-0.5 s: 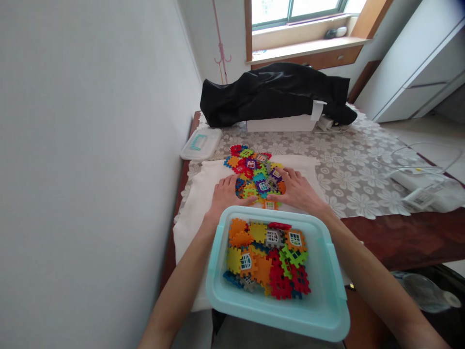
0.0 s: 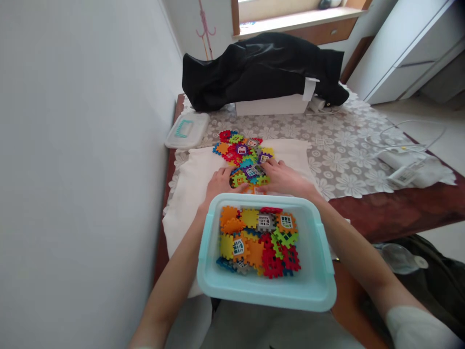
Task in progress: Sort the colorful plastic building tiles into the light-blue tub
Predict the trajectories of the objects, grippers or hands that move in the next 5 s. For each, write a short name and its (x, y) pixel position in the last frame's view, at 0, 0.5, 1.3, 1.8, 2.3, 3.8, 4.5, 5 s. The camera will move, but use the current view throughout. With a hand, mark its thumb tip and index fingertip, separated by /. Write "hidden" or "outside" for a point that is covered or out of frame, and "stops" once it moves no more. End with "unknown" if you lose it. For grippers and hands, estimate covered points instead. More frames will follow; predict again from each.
left hand: (245, 184)/(235, 169) (241, 181)/(238, 167) (241, 177)/(242, 177) (245, 183)/(233, 170) (246, 187)/(236, 173) (246, 189)/(237, 177) (244, 181)/(236, 173) (249, 184)/(241, 176)
right hand: (259, 189)/(259, 169) (262, 174)/(262, 167) (259, 172)/(262, 163) (258, 178)/(266, 169) (261, 185)/(260, 166) (266, 175)/(262, 164) (270, 172)/(269, 165) (264, 172)/(260, 158)

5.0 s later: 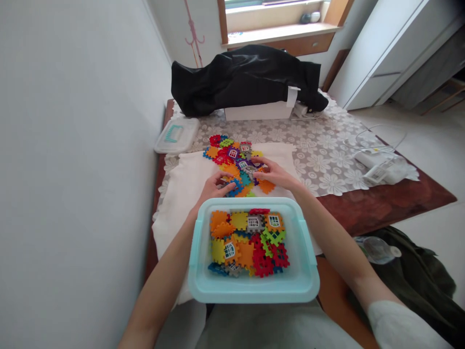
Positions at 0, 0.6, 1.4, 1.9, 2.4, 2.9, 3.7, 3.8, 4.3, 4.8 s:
bunch of blue and orange tiles: (230, 182) (231, 180) (215, 172) (234, 217) (230, 233) (233, 230) stops
bunch of grey, purple and yellow tiles: (256, 169) (257, 171) (268, 159) (288, 218) (267, 234) stops
bunch of teal, red and green tiles: hidden hidden hidden hidden (239, 183) (239, 186) (232, 191) stops
bunch of orange, green and purple tiles: hidden hidden (266, 186) (266, 186) (266, 186) (263, 190) (252, 190) stops
left hand: (238, 186)/(231, 178) (236, 182)/(229, 175) (209, 171)/(203, 161) (241, 219)/(246, 209) (238, 228)/(244, 225) (243, 190)/(245, 182) (237, 195)/(238, 181) (237, 194)/(238, 182) (237, 189)/(237, 184) (232, 197)/(237, 179)
right hand: (252, 174)/(249, 160) (256, 174)/(250, 169) (269, 159)/(268, 159) (301, 223)/(279, 212) (269, 171)/(261, 170) (262, 197)/(252, 185) (247, 197)/(235, 180) stops

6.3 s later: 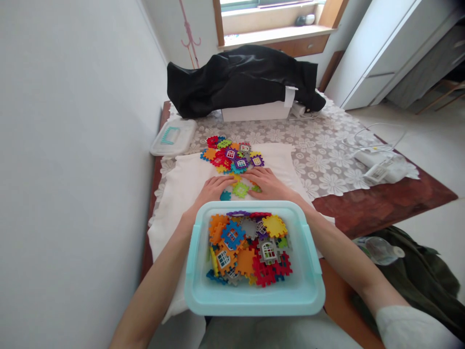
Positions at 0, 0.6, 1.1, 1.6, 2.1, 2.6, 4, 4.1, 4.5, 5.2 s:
bunch of teal, red and green tiles: (226, 195) (222, 195) (214, 190) (220, 185) (215, 185) (223, 190) (222, 188) (221, 188) (221, 188) (224, 191)
bunch of orange, green and purple tiles: (255, 188) (253, 190) (255, 189) (258, 184) (257, 185) (255, 185) (255, 179) (254, 179) (251, 181) (259, 186)
left hand: (233, 198)/(237, 183) (231, 198)/(232, 184) (225, 186)/(226, 184) (225, 186)/(226, 178) (219, 182)/(223, 182) (229, 186)/(231, 184) (227, 190)/(224, 178) (227, 191)/(224, 179) (227, 190)/(226, 179) (228, 193)/(227, 186)
right hand: (250, 191)/(240, 177) (244, 195)/(237, 182) (252, 202)/(240, 177) (257, 196)/(244, 179) (257, 195)/(243, 182) (251, 186)/(238, 181) (254, 186)/(246, 170) (252, 184)/(245, 172) (249, 186)/(243, 174) (252, 193)/(251, 184)

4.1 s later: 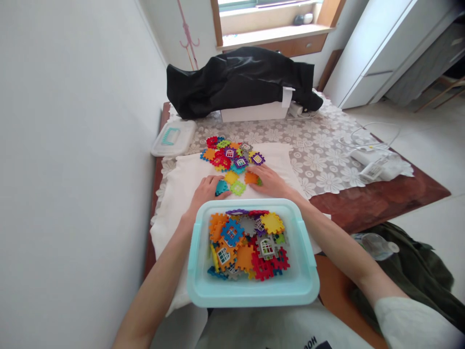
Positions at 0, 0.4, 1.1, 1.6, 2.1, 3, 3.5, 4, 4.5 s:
bunch of teal, red and green tiles: (222, 187) (221, 187) (224, 191) (223, 192) (222, 193) (218, 194) (222, 194) (221, 191) (214, 173)
bunch of orange, green and purple tiles: (253, 178) (250, 180) (258, 185) (257, 184) (250, 192) (249, 192) (245, 191) (241, 190) (238, 189)
left hand: (227, 190)/(224, 179) (227, 189)/(226, 178) (228, 192)/(227, 185) (229, 192)/(227, 191) (229, 194)/(224, 197) (228, 191)/(220, 200) (228, 197)/(232, 186) (228, 192)/(228, 188) (221, 171)/(222, 169)
right hand: (251, 183)/(244, 171) (248, 185)/(242, 173) (251, 191)/(250, 183) (252, 184)/(254, 187) (244, 197)/(241, 191) (244, 196)/(244, 192) (242, 196)/(235, 184) (241, 192)/(237, 187) (239, 201)/(235, 195)

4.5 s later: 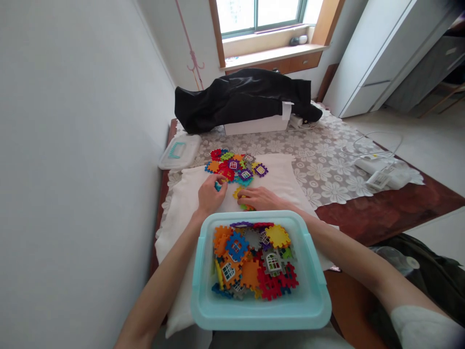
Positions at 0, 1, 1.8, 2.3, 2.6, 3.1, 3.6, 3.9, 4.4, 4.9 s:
bunch of teal, red and green tiles: (218, 185) (229, 183) (232, 190) (232, 191) (235, 192) (235, 193) (235, 194) (236, 195) (238, 193) (238, 191)
bunch of orange, green and purple tiles: (243, 201) (245, 196) (251, 191) (250, 187) (251, 185) (254, 191) (254, 189) (255, 187) stops
left hand: (225, 183)/(226, 181) (229, 188)/(234, 174) (237, 193)/(234, 195) (236, 193)/(238, 190) (240, 195)/(243, 183) (239, 195)/(244, 182) (243, 196)/(241, 188) (238, 197)/(248, 187) (244, 199)/(240, 193) (238, 196)/(245, 186)
right hand: (243, 212)/(240, 207) (243, 200)/(237, 192) (245, 195)/(244, 191) (246, 191)/(243, 180) (247, 189)/(245, 176) (250, 195)/(242, 187) (252, 191)/(246, 186) (252, 189)/(246, 178) (250, 191)/(249, 181) (253, 188)/(250, 183)

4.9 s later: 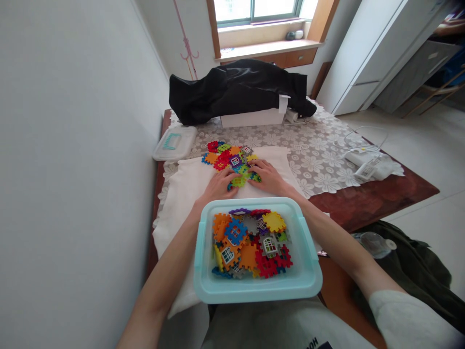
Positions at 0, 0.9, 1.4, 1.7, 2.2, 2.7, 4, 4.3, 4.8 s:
bunch of teal, red and green tiles: (235, 182) (229, 181) (227, 183) (230, 183) (228, 184) (230, 184) (226, 183) (224, 182) (210, 194)
bunch of orange, green and purple tiles: (254, 176) (254, 178) (256, 177) (256, 176) (257, 175) (262, 170) (277, 232) (253, 242) (253, 246)
left hand: (234, 187)/(242, 178) (230, 188)/(237, 176) (237, 184)/(230, 184) (237, 184)/(236, 182) (236, 186)/(233, 184) (236, 187)/(235, 182) (232, 184)/(231, 184) (231, 183)/(229, 184) (224, 170)/(222, 179)
right hand: (249, 179)/(247, 174) (249, 179)/(246, 177) (250, 178)/(251, 177) (251, 177)/(251, 176) (251, 175)/(252, 175) (256, 169)/(258, 174) (262, 262)/(275, 251) (266, 274)/(242, 255) (268, 156)/(270, 168)

